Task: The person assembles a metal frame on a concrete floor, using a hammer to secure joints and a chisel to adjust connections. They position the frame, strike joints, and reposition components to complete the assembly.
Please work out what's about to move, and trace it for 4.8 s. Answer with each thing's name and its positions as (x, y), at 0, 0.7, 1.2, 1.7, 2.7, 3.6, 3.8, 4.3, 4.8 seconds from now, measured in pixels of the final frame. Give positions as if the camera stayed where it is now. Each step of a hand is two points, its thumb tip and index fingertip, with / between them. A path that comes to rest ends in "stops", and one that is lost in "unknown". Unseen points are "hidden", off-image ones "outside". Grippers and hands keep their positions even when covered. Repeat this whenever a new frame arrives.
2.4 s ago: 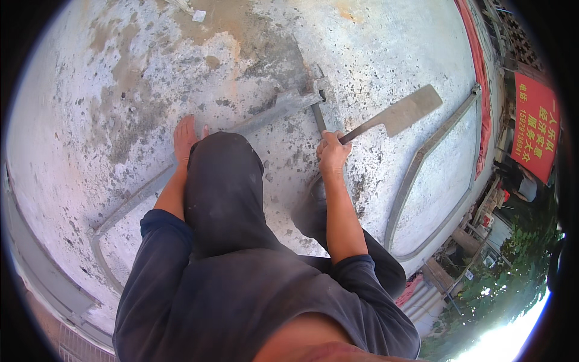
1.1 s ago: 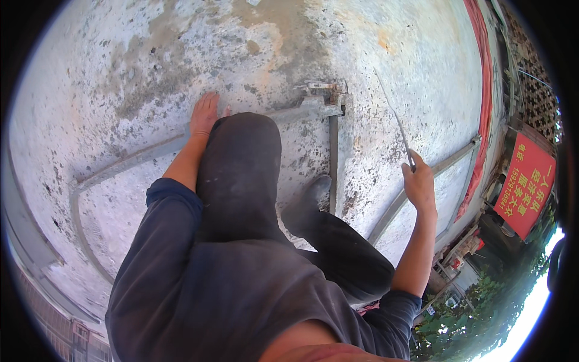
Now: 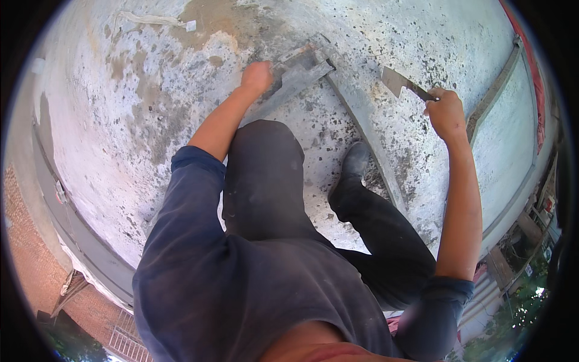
left hand: (271, 72)/(269, 69) (271, 70)/(276, 61) (302, 42)/(284, 52) (306, 40)/(301, 38) (301, 50)/(304, 42) (324, 11)/(312, 19) (327, 8)/(314, 17) (346, 15)/(327, 26) (363, 27)/(342, 37)
right hand: (434, 104)/(429, 96) (439, 106)/(436, 98) (440, 111)/(439, 101) (440, 111)/(437, 100) (438, 99)/(434, 88) (443, 109)/(441, 97) (443, 120)/(442, 111) (449, 114)/(446, 108) (448, 116)/(446, 111)

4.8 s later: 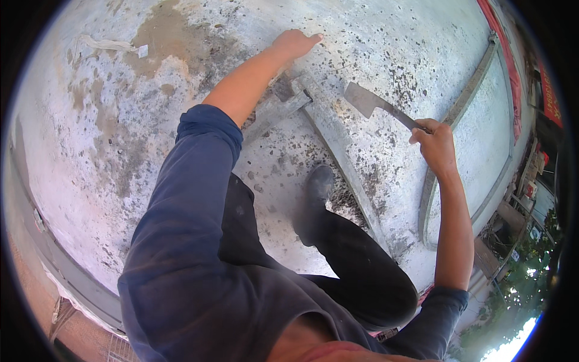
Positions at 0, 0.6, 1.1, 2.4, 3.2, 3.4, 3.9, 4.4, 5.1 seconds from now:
cleaver-shaped masonry trowel: (375, 102) (368, 99) (367, 89) (353, 62) (283, 10) (244, 16) (308, 32) (318, 42) (327, 40)
left hand: (323, 38)/(300, 50) (190, 156)/(180, 144) (174, 165)/(161, 159) (231, 159)/(216, 141) (245, 158)/(226, 145) (245, 158)/(226, 145) (238, 156)/(227, 148) (242, 161)/(227, 146) (253, 144)/(249, 131)
right hand: (417, 133)/(415, 127) (403, 121)/(402, 124) (395, 91)/(398, 98) (359, 59)/(370, 59) (270, 15)/(275, 12) (262, 15)/(272, 10) (303, 24)/(309, 23) (320, 50)/(323, 44) (280, 49)/(286, 55)

